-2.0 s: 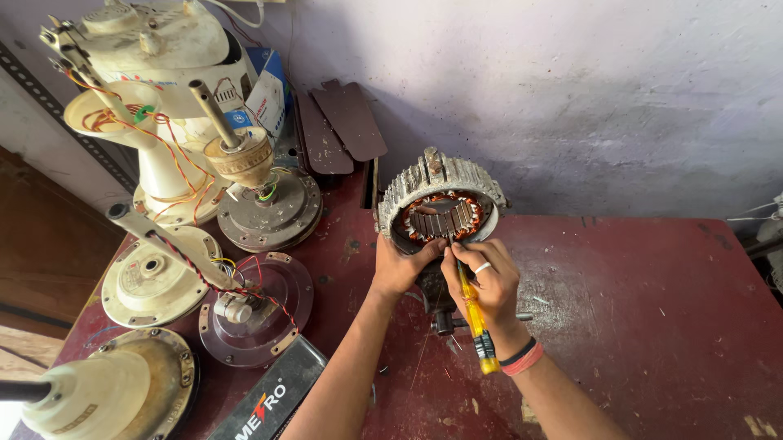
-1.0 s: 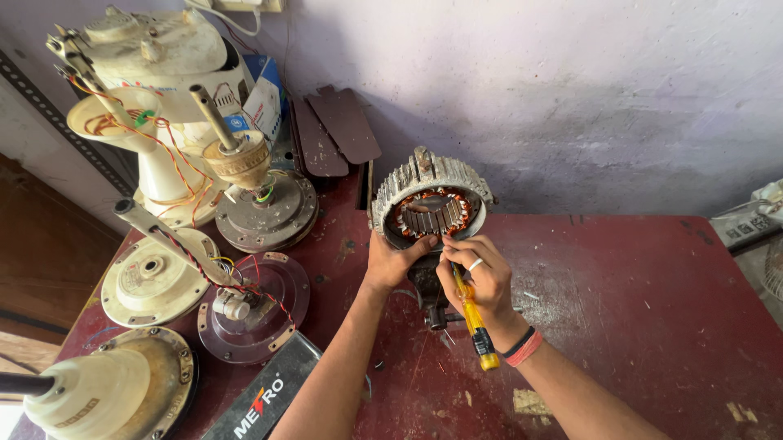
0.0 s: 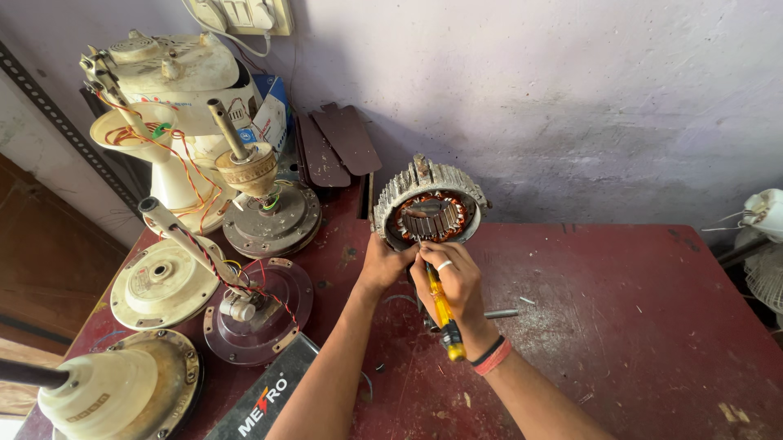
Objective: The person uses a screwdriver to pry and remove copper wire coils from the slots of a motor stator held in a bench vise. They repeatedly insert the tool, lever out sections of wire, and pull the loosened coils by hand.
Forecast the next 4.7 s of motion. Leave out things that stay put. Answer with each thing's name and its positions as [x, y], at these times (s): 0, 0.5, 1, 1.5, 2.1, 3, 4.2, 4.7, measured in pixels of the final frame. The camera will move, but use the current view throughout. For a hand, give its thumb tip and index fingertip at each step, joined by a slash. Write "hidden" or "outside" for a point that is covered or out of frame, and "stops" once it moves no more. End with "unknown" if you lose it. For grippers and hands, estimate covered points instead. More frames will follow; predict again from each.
yellow-handled screwdriver: [437, 295] [431, 293] [439, 303] [474, 295] [477, 265] [460, 270] [478, 264] [468, 307]
right hand: [416, 258]/[421, 251] [411, 256]/[416, 248] [418, 261]/[424, 262] [441, 262]/[445, 255] [442, 256]/[442, 253] [431, 258]/[437, 250] [449, 257]/[452, 252] [442, 278]/[447, 275]

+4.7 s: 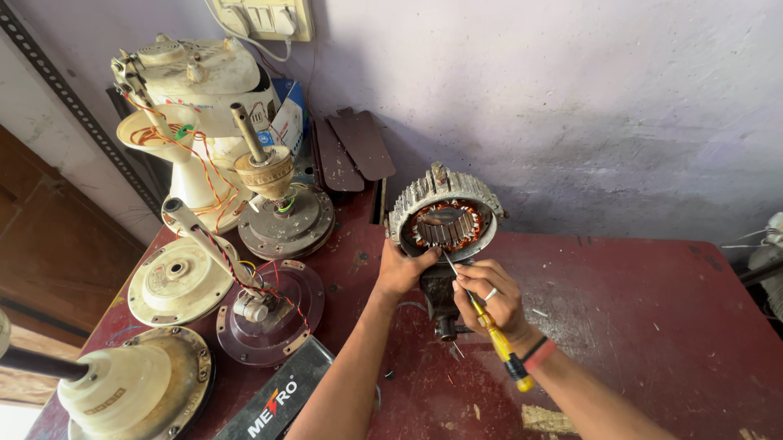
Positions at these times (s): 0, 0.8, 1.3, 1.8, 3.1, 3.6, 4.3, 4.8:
yellow-handled screwdriver: [482, 317] [540, 396] [517, 406] stops
left hand: [440, 251]/[437, 228] [439, 248]/[435, 224] [439, 246]/[437, 227] [439, 246]/[435, 224] [440, 249]/[435, 222] [439, 249]/[434, 221] [439, 278]/[426, 281] [446, 395]/[454, 387]
right hand: [457, 286]/[462, 283] [527, 405]/[539, 408] [471, 242]/[518, 182] [448, 244]/[452, 208] [449, 250]/[454, 214] [446, 250]/[452, 215] [446, 250]/[447, 221] [446, 251]/[449, 222]

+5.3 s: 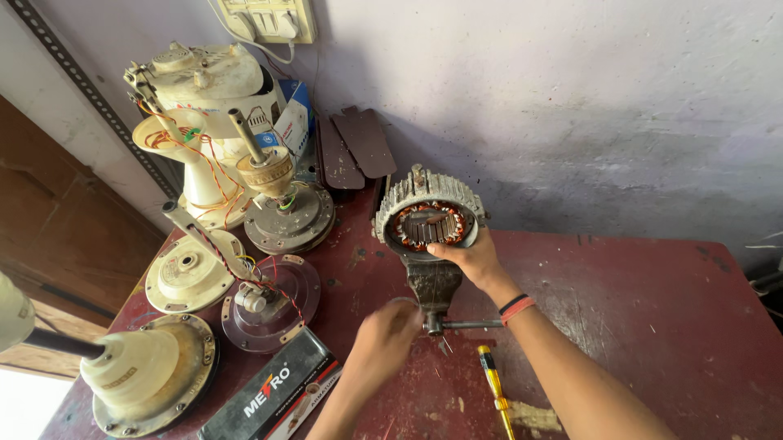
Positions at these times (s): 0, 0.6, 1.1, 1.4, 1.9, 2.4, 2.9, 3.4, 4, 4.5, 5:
thin copper wire strand: [424, 346] [412, 352] [392, 383] [431, 320] [407, 366] [409, 363] [435, 363] [427, 298] [413, 302] [410, 323] [409, 297]
left hand: [417, 316]/[415, 314] [390, 390]/[398, 384] [412, 306]/[409, 297] [425, 329]/[434, 327] [381, 384]/[390, 365] [414, 281]/[422, 260] [428, 274]/[434, 256] [419, 254]/[417, 250] [414, 242]/[412, 250] [416, 241]/[414, 253] [411, 241]/[409, 263]
right hand: [430, 249]/[436, 220] [429, 247]/[437, 217] [428, 246]/[438, 216] [430, 246]/[439, 218] [430, 250]/[436, 219] [445, 308]/[448, 299] [439, 326]/[436, 325] [432, 247]/[432, 252] [413, 314]/[417, 310] [401, 332]/[395, 338] [419, 295]/[415, 306]

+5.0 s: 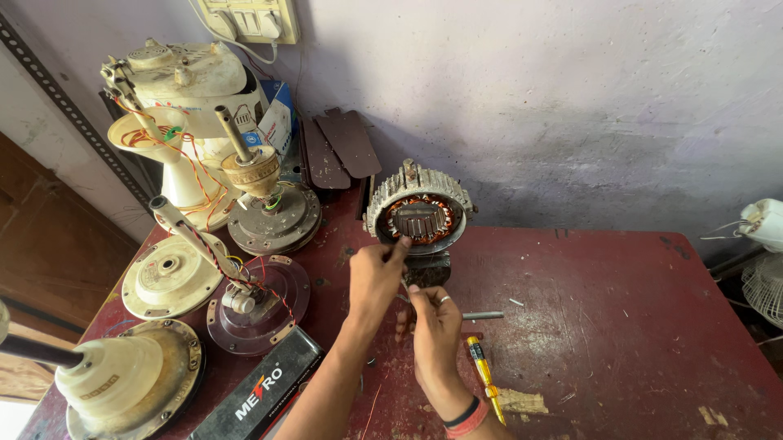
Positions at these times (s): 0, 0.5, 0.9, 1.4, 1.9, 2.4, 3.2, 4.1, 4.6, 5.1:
thin copper wire strand: [405, 293] [408, 341] [406, 347] [405, 356] [408, 359] [406, 358] [409, 361] [413, 365] [426, 344] [422, 333]
left hand: [404, 239]/[403, 260] [349, 193]/[384, 208] [373, 176]/[405, 198] [370, 177]/[399, 198] [377, 182]/[403, 199] [377, 180]/[402, 196] [385, 190]/[408, 200] [420, 249]/[413, 216] stops
right hand: [415, 291]/[411, 301] [413, 270]/[413, 282] [409, 277]/[410, 290] [406, 279]/[404, 289] [404, 277]/[403, 287] [404, 276]/[403, 287] [408, 284]/[407, 291] [411, 285]/[411, 294] [427, 295]/[427, 305] [418, 358]/[417, 367]

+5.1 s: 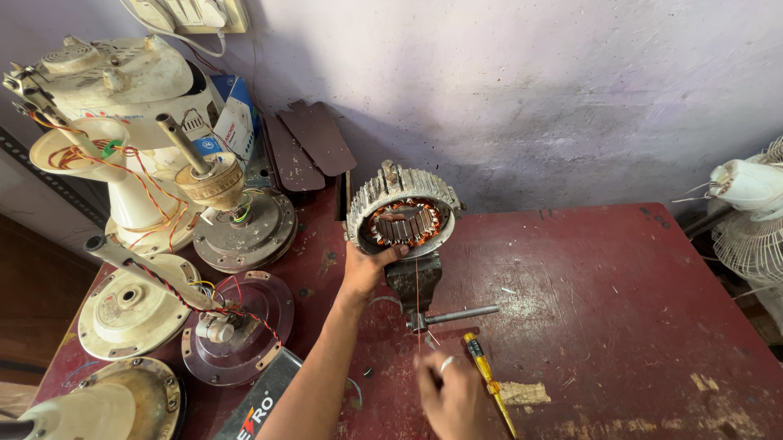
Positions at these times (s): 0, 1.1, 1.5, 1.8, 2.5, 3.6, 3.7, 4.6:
yellow-handled screwdriver: [492, 386] [492, 386] [492, 386] [492, 386] [500, 390] [482, 282] [475, 273] [447, 311]
thin copper wire strand: [418, 332] [397, 328] stops
right hand: [420, 365]/[420, 374] [413, 242]/[426, 194] [414, 249]/[415, 220] [413, 252]/[415, 223] [496, 396]/[515, 393] [454, 276]/[457, 269] [447, 267]/[452, 263] [425, 291]/[433, 292]

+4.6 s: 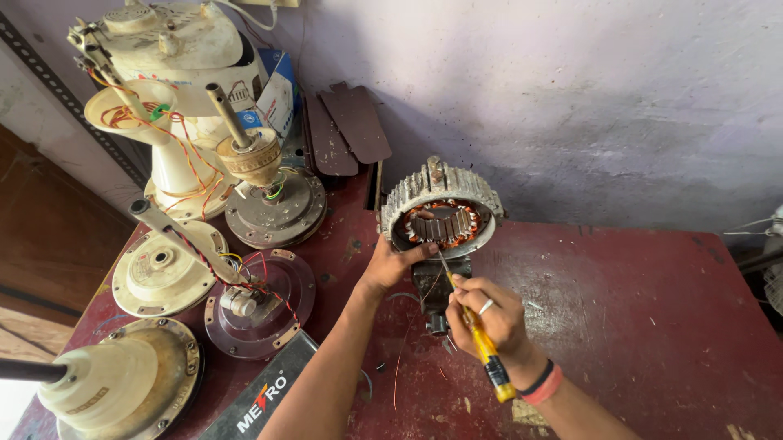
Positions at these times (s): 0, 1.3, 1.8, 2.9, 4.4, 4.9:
yellow-handled screwdriver: [471, 320] [473, 309] [467, 310] [470, 303] [475, 226] [472, 231]
right hand: [450, 297]/[458, 299] [455, 286]/[462, 287] [449, 285]/[455, 286] [453, 277]/[459, 280] [458, 233]/[466, 235] [452, 236]/[466, 239]

